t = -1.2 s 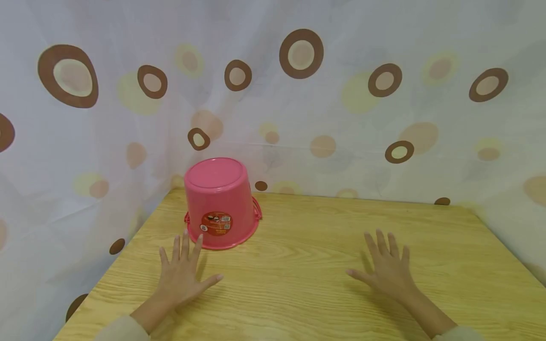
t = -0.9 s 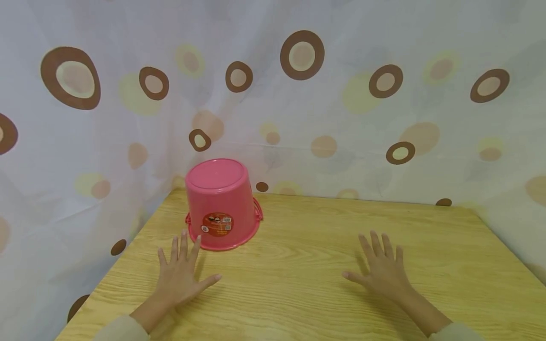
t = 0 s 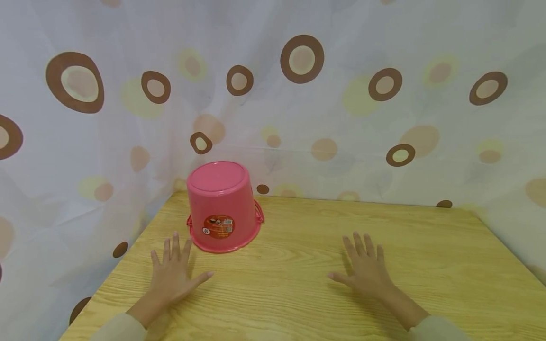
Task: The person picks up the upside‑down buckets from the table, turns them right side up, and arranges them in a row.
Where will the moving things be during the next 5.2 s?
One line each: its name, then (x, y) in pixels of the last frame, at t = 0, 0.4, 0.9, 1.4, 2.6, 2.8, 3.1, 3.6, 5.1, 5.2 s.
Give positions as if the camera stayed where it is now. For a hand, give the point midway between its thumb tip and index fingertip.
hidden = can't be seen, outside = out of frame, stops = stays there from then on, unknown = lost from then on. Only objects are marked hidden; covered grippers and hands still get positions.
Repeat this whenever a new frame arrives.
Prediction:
right hand: (340, 252) (332, 250) (318, 249) unknown

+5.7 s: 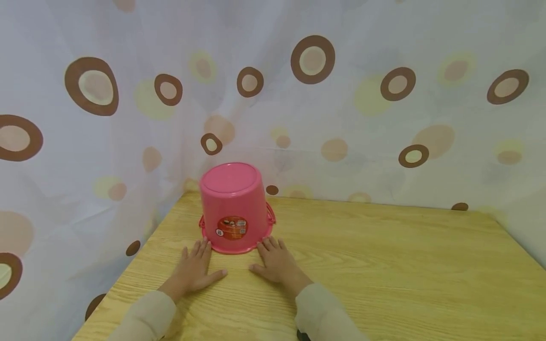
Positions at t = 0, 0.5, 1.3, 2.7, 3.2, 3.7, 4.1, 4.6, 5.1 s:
pink plastic bucket: (235, 208) (238, 210) (243, 213) (250, 217) (251, 217) (250, 217) (252, 218) (258, 220) (261, 221)
right hand: (261, 250) (266, 252) (273, 255) (283, 257) (286, 251) (286, 252) (288, 252) (294, 255) (299, 258)

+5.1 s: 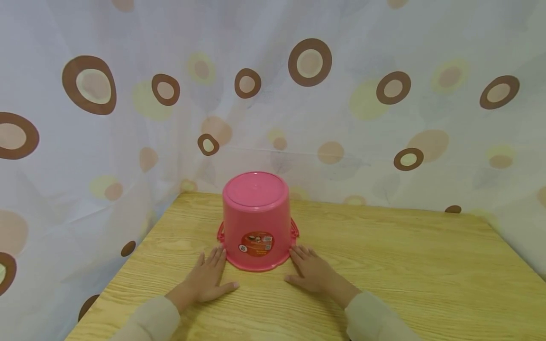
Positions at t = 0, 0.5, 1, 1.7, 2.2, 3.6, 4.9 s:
pink plastic bucket: (257, 222) (261, 223) (265, 225) (272, 226) (276, 228) (285, 231) (299, 234)

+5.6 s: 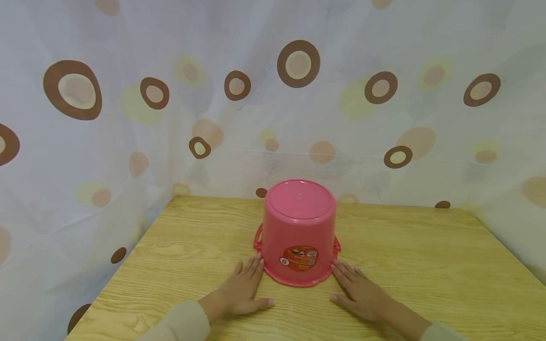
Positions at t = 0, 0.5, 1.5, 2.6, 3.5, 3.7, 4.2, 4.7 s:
pink plastic bucket: (299, 234) (305, 235) (315, 237) (321, 239) stops
right hand: (335, 276) (340, 276) (351, 280) (356, 283) (360, 265) (359, 265) (357, 264) (354, 260)

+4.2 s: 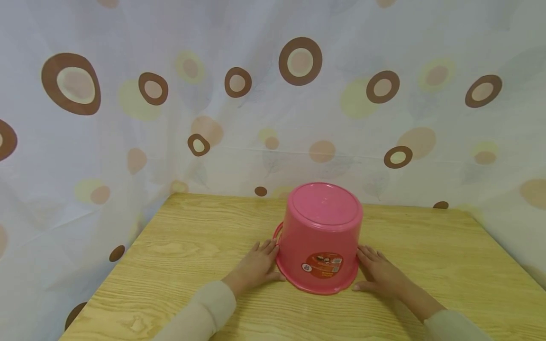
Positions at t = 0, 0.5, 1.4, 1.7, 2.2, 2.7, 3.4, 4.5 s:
pink plastic bucket: (321, 239) (321, 239) (321, 238) (321, 238) (320, 239) (320, 237) (319, 233) (317, 225)
right hand: (356, 263) (353, 259) (352, 260) (352, 261) (352, 261) (351, 259) (352, 257) (353, 250)

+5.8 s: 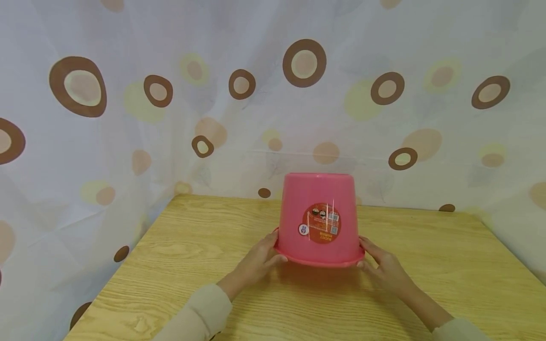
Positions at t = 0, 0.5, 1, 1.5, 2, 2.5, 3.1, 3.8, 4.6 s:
pink plastic bucket: (319, 221) (319, 214) (320, 210) (320, 207) (319, 203) (317, 202) (317, 202) (320, 207) (322, 213)
left hand: (291, 239) (290, 234) (287, 231) (286, 229) (286, 223) (285, 220) (288, 216) (291, 212) (290, 210)
right hand: (358, 245) (360, 243) (362, 240) (364, 238) (364, 232) (361, 228) (360, 227) (364, 222) (366, 214)

